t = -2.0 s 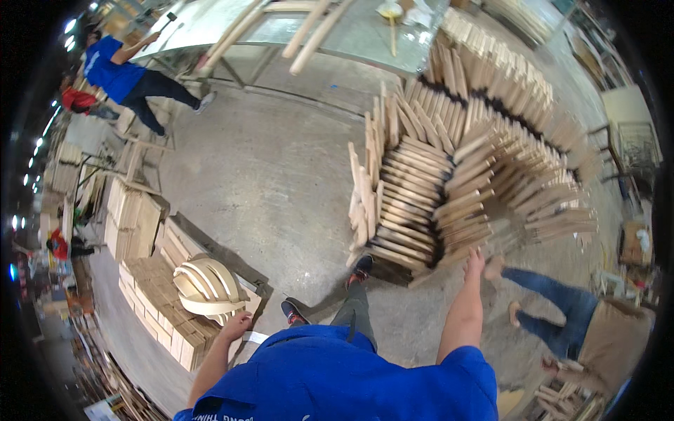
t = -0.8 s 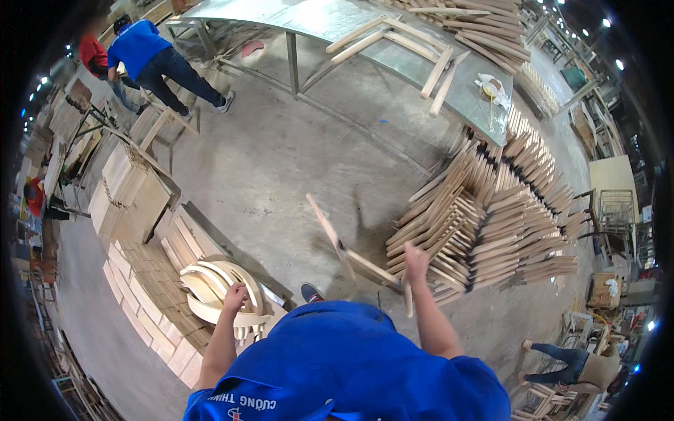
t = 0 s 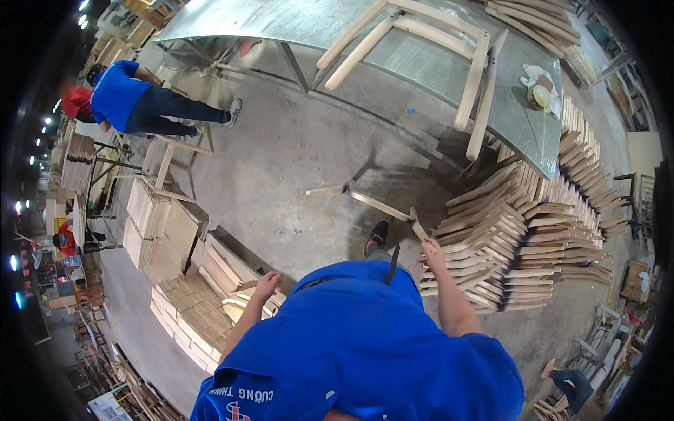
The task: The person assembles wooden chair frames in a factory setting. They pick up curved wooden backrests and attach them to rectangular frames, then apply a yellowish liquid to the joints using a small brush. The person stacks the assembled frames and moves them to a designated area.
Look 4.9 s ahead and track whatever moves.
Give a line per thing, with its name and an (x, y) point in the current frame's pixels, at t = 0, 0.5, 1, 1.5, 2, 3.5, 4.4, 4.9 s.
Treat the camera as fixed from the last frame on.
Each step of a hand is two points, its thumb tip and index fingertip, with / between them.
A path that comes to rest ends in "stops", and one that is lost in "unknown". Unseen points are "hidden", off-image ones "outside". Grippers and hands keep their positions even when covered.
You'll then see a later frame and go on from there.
H-shaped wooden chair back frame: (378, 204) (382, 198) (378, 206) (378, 206) (378, 206) (398, 190) (399, 27) (455, 35)
H-shaped wooden chair back frame: (435, 36) (435, 36) (435, 36) (429, 34) (348, 15) (259, 1) stops
U-shaped wooden chair leg frame: (438, 16) (438, 16) (438, 16) (432, 14) outside outside stops
left hand: (281, 272)/(282, 273) (314, 170)/(317, 174) (333, 82)/(327, 75) (336, 79)/(327, 68) (255, 72)/(244, 62) (376, 169)/(369, 176) outside (377, 48)/(369, 42)
right hand: (421, 242)/(424, 235) (431, 229)/(424, 242) (430, 236)/(427, 240) (459, 131)/(474, 127) (368, 74)/(379, 75) (419, 171)/(421, 169) (592, 25)/(579, 25) unknown

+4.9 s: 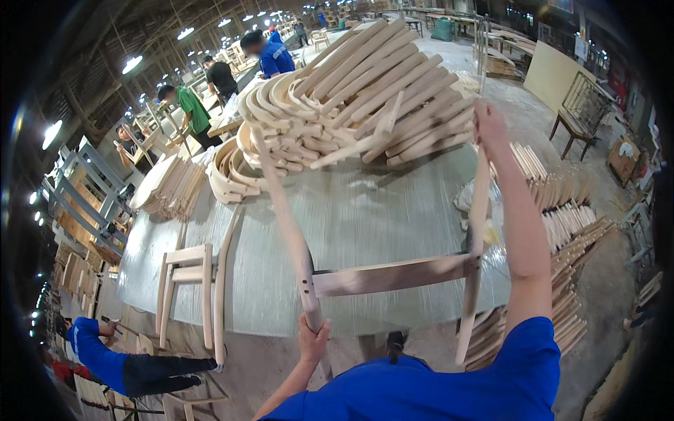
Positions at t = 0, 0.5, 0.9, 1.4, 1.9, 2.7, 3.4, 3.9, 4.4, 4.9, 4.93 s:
H-shaped wooden chair back frame: (391, 276) (362, 245) (365, 257) (359, 265) stops
U-shaped wooden chair leg frame: (389, 117) (389, 117) (389, 117) (389, 117) (385, 117) (393, 116) (396, 122) (392, 128) (449, 147) (546, 193) (546, 200)
left hand: (328, 323)/(316, 317) (311, 291)/(296, 282) (321, 306)/(312, 296) (319, 328)/(303, 304) (328, 197)/(326, 181) (368, 111)/(366, 84) (367, 107)/(366, 78) (364, 108)/(363, 79) (364, 111)/(365, 84) (413, 197)/(416, 172) (411, 214)/(416, 183)
right hand: (477, 99)/(477, 115) (401, 141)/(404, 139) (364, 63)/(367, 63) (336, 46)/(344, 44) (391, 109)/(386, 116) (391, 118)/(389, 115) (398, 95)/(403, 92) (397, 103)/(400, 95) (453, 144)/(460, 131) (573, 207)/(572, 177) (573, 201)/(570, 170)

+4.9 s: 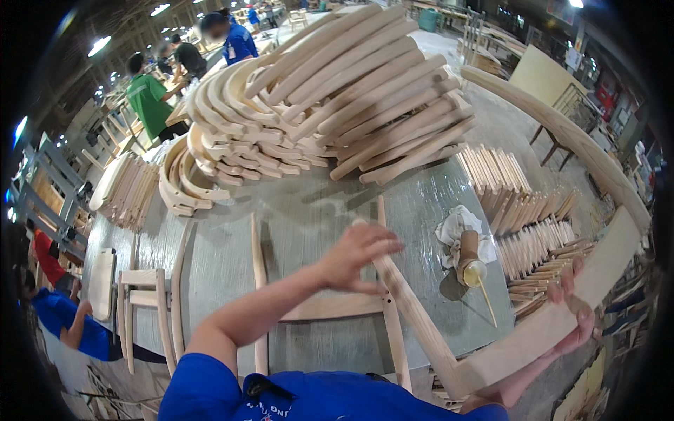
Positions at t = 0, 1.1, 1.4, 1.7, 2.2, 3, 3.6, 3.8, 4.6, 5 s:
H-shaped wooden chair back frame: (329, 307) (329, 307) (317, 299) (323, 293) stops
U-shaped wooden chair leg frame: (558, 316) (289, 277) (302, 262) stops
glue cup with cardboard flap: (472, 272) (472, 272) (472, 272) (472, 272) (472, 272) (408, 305) (270, 398) (250, 402) (239, 351) (248, 313)
thin wooden glue brush: (488, 302) (488, 302) (488, 302) (488, 302) (487, 293) (504, 329) (278, 417) (258, 409) (265, 343) (273, 303)
left hand: (383, 275)/(391, 234) (249, 351)/(232, 337) (256, 343)/(240, 328) (260, 346)/(244, 330) (431, 245)/(426, 239) (398, 285)/(412, 285) (244, 378)/(261, 367) (227, 384)/(241, 372) (220, 341)/(233, 329) (232, 308)/(245, 294)
right hand: (584, 310)/(588, 258) (394, 351)/(406, 338) (414, 347)/(427, 333) (428, 341)/(441, 331) (488, 298)/(482, 292) (512, 317)/(507, 314) (281, 394)/(286, 390) (262, 391)/(266, 388) (276, 324)/(275, 320) (281, 286)/(284, 293)

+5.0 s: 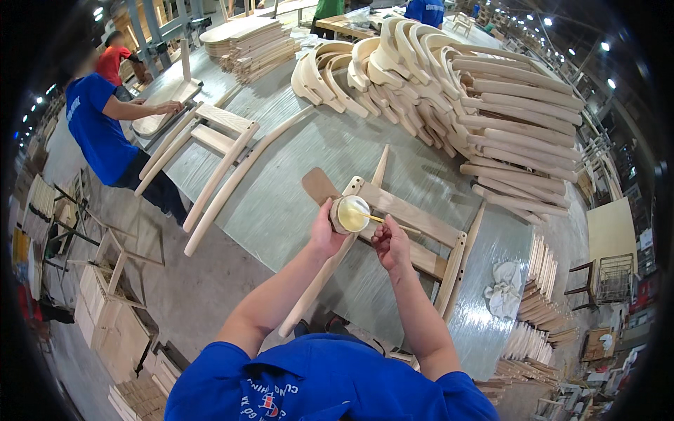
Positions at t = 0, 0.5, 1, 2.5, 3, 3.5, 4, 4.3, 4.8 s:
glue cup with cardboard flap: (351, 215) (335, 245) (333, 249) (336, 250) (317, 228) (313, 229) (344, 221) (350, 214) (348, 221)
thin wooden glue brush: (388, 222) (386, 163) (372, 160) (370, 159) (370, 211) (369, 236) (391, 232) (397, 227) (394, 214)
left hand: (329, 201)/(350, 199) (317, 233)/(337, 234) (314, 237)/(332, 238) (315, 236)/(338, 239) (295, 208)/(310, 206) (290, 210)/(312, 208) (322, 205)/(344, 205) (332, 201)/(352, 201) (330, 209)/(349, 208)
right hand: (389, 216)/(386, 224) (376, 166)/(379, 169) (365, 167)/(369, 170) (359, 172)/(363, 171) (362, 211)/(364, 213) (373, 228)/(370, 230) (393, 224)/(391, 236) (397, 219)/(398, 227) (402, 208)/(400, 216)

